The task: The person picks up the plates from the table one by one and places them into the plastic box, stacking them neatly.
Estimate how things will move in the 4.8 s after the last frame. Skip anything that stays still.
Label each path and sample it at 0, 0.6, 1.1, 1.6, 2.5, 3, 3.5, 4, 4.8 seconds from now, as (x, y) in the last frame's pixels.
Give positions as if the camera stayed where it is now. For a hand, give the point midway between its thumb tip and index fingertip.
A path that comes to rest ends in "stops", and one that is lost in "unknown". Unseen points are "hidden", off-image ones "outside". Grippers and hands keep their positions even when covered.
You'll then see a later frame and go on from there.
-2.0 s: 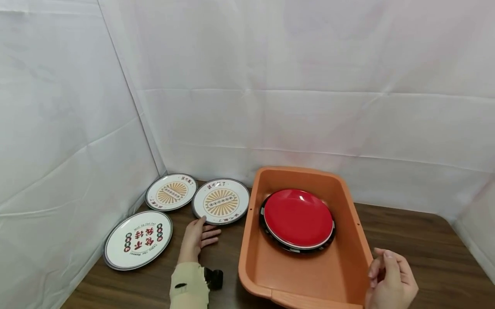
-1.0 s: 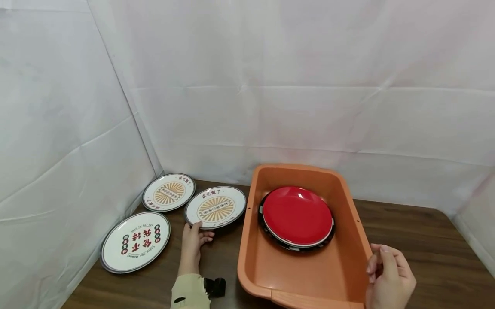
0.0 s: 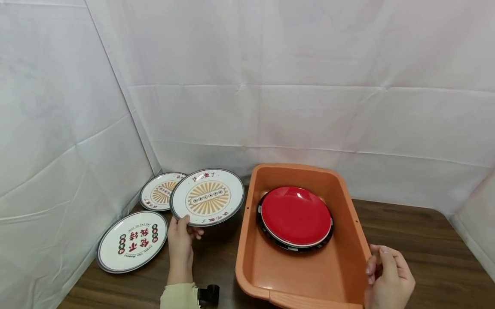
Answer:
white plate with orange sunburst pattern: (207, 197) (247, 197) (300, 227) (305, 234) (309, 234) (315, 187) (305, 181) (302, 189) (297, 201)
left hand: (194, 211) (222, 209) (264, 221) (271, 227) (267, 207) (272, 168) (270, 169) (267, 179) (267, 188)
right hand: (375, 241) (368, 240) (348, 241) (354, 238) (355, 228) (361, 182) (345, 176) (341, 183) (331, 202)

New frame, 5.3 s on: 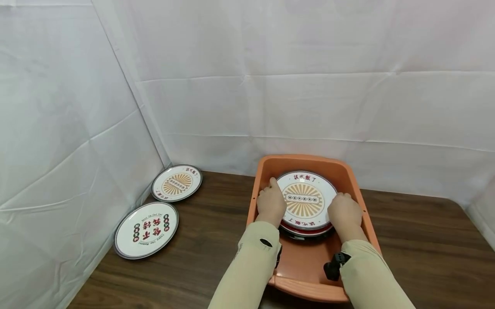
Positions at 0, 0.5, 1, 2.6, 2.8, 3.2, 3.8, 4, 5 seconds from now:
left hand: (278, 187) (279, 189) (279, 191) (274, 181) (270, 167) (190, 193) (127, 239) (130, 247) (129, 243)
right hand: (337, 201) (335, 204) (334, 206) (329, 200) (345, 186) (366, 216) (356, 225) (355, 225) (352, 223)

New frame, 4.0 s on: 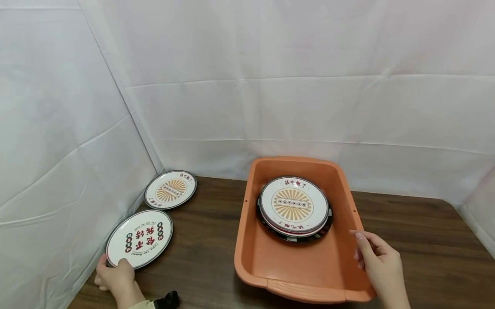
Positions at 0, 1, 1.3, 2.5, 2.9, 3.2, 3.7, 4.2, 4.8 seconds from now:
white plate with red Chinese characters and red-green dots: (140, 239) (145, 237) (148, 236) (159, 239) (171, 243) (176, 244) (167, 234) (172, 219) (200, 205)
left hand: (122, 257) (121, 253) (127, 248) (132, 236) (145, 236) (155, 233) (153, 240) (168, 230) (194, 216)

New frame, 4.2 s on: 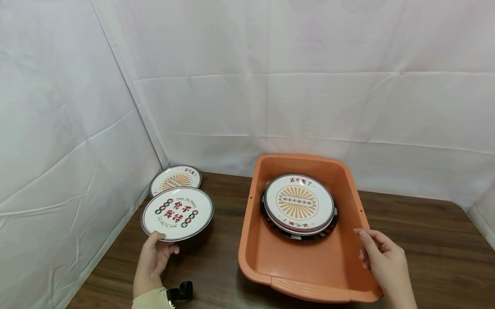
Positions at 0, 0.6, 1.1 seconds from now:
white plate with red Chinese characters and red-green dots: (177, 214) (205, 201) hidden
left hand: (172, 225) (199, 212) unknown

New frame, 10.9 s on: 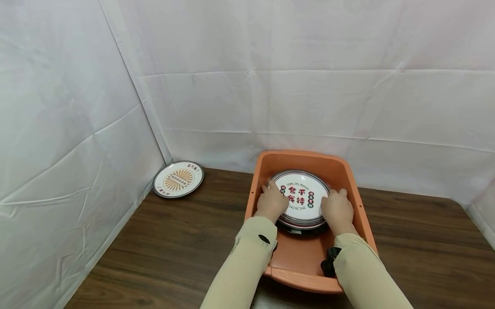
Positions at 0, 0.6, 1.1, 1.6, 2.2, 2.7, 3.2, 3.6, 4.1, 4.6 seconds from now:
white plate with orange sunburst pattern: (179, 179) (179, 179) (179, 179) (179, 179) (179, 179) (178, 179) (178, 181) (178, 183) (183, 190) (190, 194)
left hand: (279, 187) (279, 186) (277, 168) (168, 187) (164, 198) (175, 195) (171, 196) (170, 196) (168, 198) (172, 197)
right hand: (327, 195) (328, 195) (336, 172) (399, 208) (358, 229) (354, 230) stops

